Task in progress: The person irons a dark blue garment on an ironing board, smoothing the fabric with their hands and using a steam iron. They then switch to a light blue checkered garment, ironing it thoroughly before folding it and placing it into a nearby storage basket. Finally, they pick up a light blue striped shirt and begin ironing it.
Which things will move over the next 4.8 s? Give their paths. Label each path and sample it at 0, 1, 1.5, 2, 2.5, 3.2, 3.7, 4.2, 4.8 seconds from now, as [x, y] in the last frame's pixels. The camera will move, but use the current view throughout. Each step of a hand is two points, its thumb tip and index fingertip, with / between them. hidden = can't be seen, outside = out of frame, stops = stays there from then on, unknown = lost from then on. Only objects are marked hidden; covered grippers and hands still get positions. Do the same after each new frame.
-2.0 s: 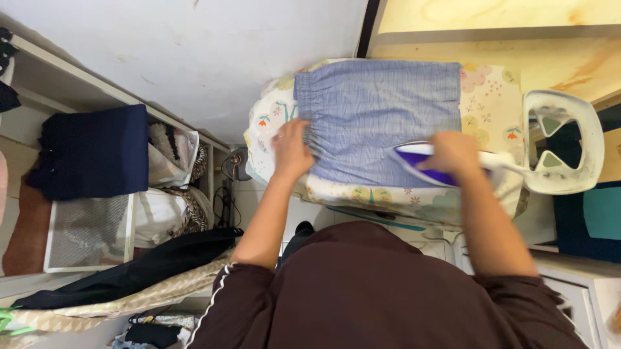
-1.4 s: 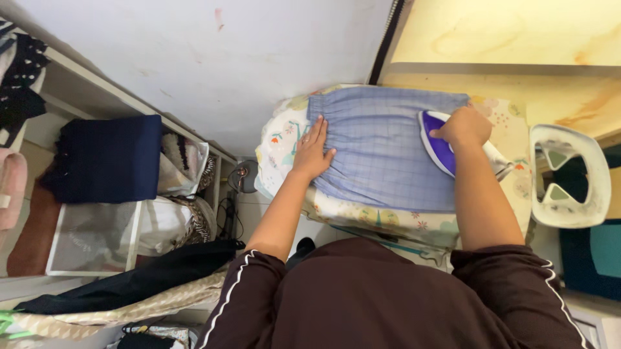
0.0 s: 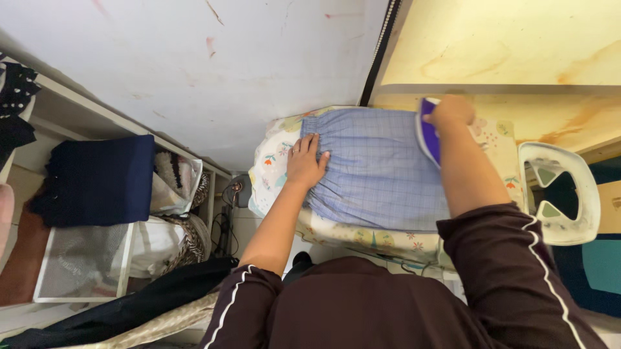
purple and white steam iron: [439, 134] [462, 203] [502, 234] [539, 221] [543, 227] [477, 203] [422, 220] [466, 222] [438, 149]
light blue checkered shorts: [376, 169] [376, 169] [376, 169] [384, 160] [383, 159] [380, 161] stops
left hand: [327, 154]/[315, 134] [323, 156]/[315, 131] [377, 181]/[374, 165] [435, 229]/[432, 226] [447, 190]/[442, 188] [386, 141]/[382, 144] [365, 172]/[360, 159] [375, 150]/[369, 140] [349, 193]/[351, 189]
right hand: [423, 120]/[445, 113] [431, 195]/[444, 184] [462, 218]/[480, 211] [498, 203]/[522, 200] [500, 204]/[522, 198] [445, 197]/[448, 177] [394, 226]/[390, 214] [437, 213]/[448, 195] [404, 143]/[411, 123]

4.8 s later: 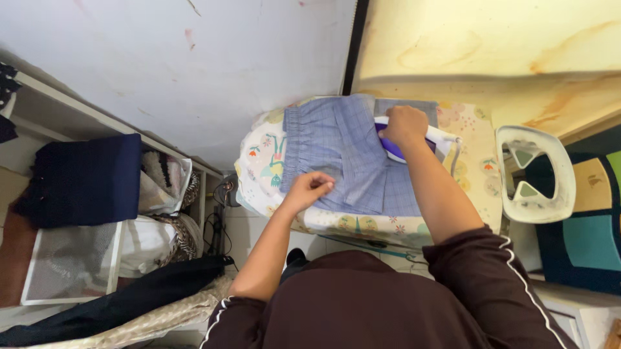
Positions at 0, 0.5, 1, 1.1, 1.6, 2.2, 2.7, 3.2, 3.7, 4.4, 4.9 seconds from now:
purple and white steam iron: [408, 139] [397, 125] [455, 135] [470, 144] [488, 155] [488, 155] [488, 155] [488, 155] [488, 155] [488, 155] [480, 146]
light blue checkered shorts: [357, 155] [357, 155] [360, 157] [359, 157] [364, 155] [366, 154] [366, 129] [363, 108] [365, 164] stops
left hand: [330, 187]/[332, 183] [304, 169]/[305, 161] [336, 166]/[329, 151] [345, 168]/[333, 156] [385, 145]/[378, 135] [405, 214]/[402, 181] [347, 106]/[360, 107] [281, 45]/[293, 56] [311, 170]/[301, 179] [306, 160]/[299, 159] [301, 183]/[292, 171]
right hand: [381, 136]/[388, 117] [378, 121]/[386, 108] [439, 122]/[460, 113] [452, 132]/[472, 123] [437, 182]/[450, 176] [433, 178]/[429, 172] [404, 142]/[404, 130] [464, 72]/[454, 71] [425, 176]/[431, 184] [428, 163]/[436, 168] [471, 124]/[486, 110]

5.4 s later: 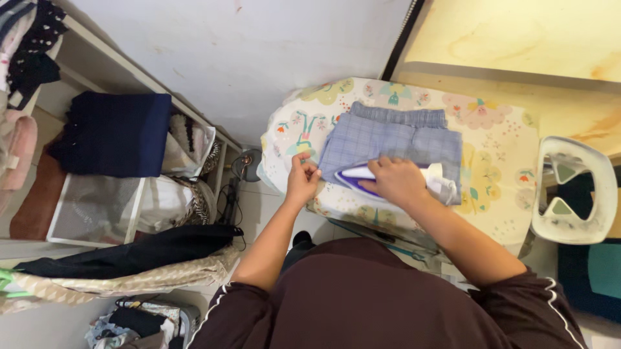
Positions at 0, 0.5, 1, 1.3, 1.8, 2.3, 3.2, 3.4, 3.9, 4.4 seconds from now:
purple and white steam iron: [393, 180] [375, 160] [370, 149] [410, 194] [429, 189] [495, 187] [538, 210] [535, 210] [464, 177] [398, 136]
light blue checkered shorts: [393, 150] [393, 150] [393, 150] [393, 150] [393, 150] [393, 150] [464, 101] [450, 123] [400, 154] [403, 149]
left hand: [319, 171]/[307, 155] [314, 172]/[300, 158] [313, 172]/[300, 159] [334, 166]/[338, 156] [354, 155]/[353, 135] [389, 195]/[391, 155] [446, 60]/[455, 56] [380, 93]/[383, 85] [333, 143]/[324, 135] [329, 143]/[319, 134]
right hand: [360, 185]/[375, 167] [349, 168]/[362, 148] [349, 153]/[361, 137] [383, 198]/[395, 180] [399, 194]/[407, 174] [462, 172]/[490, 172] [497, 190]/[528, 192] [499, 188]/[531, 192] [434, 163]/[458, 158] [376, 127]/[399, 120]

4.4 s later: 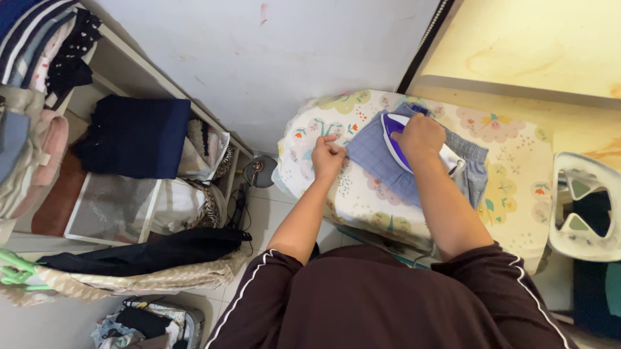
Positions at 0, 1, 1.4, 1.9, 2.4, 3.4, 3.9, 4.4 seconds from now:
purple and white steam iron: [415, 145] [431, 213] [473, 208] [505, 199] [426, 187] [437, 216] [575, 183] [553, 171]
right hand: [392, 136]/[416, 130] [410, 212]/[425, 199] [449, 211]/[459, 190] [481, 195]/[501, 183] [401, 183]/[419, 173] [418, 222]/[425, 207] [567, 179]/[582, 176] [535, 186]/[578, 193]

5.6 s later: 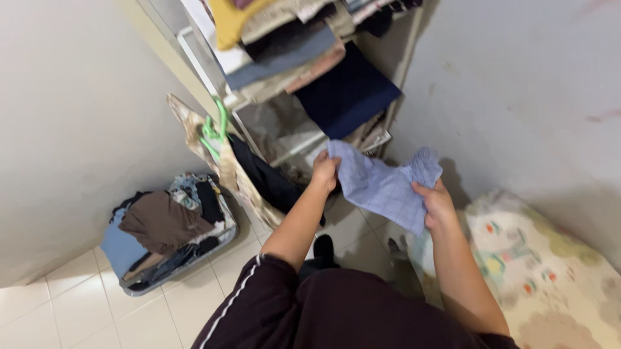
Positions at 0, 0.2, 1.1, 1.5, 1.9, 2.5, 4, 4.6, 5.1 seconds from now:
light blue checkered shorts: [384, 186] [378, 133] [359, 62] stops
light blue garment with white-striped top: [124, 248] [124, 248] [124, 248] [124, 248] [124, 248] [80, 239] [172, 279] [264, 247] [306, 269]
left hand: [339, 158]/[338, 148] [313, 104]/[315, 99] [273, 176]/[277, 170] [194, 237]/[198, 237] [165, 282]/[166, 280] [133, 300]/[135, 297] [229, 256]/[233, 238] [292, 191]/[303, 191] [329, 197]/[337, 203]
right hand: [412, 183]/[420, 166] [393, 137]/[405, 122] [317, 173]/[314, 169] [236, 243]/[237, 240] [192, 266]/[194, 264] [147, 273]/[137, 259] [252, 247]/[247, 237] [337, 224]/[343, 202] [373, 254]/[397, 242]

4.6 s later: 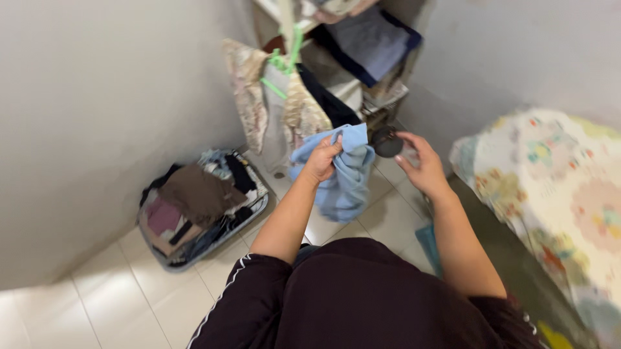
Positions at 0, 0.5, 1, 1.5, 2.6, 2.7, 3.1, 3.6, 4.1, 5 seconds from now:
light blue garment with white-striped top: [340, 173] [388, 186] [458, 196] [548, 238] [597, 173] [609, 173] outside outside [597, 174] outside
left hand: [340, 136]/[351, 136] [385, 133]/[395, 138] [460, 138]/[472, 144] [548, 212]/[537, 219] [568, 101]/[578, 76] [529, 149]/[534, 137] [544, 200]/[562, 178] [597, 186]/[607, 179] [530, 90]/[540, 63] [541, 105]/[556, 107]
right hand: [397, 160]/[401, 136] [432, 195]/[456, 180] [460, 213]/[462, 209] [532, 226]/[533, 212] outside [612, 235]/outside [597, 242]/[617, 251] outside outside outside

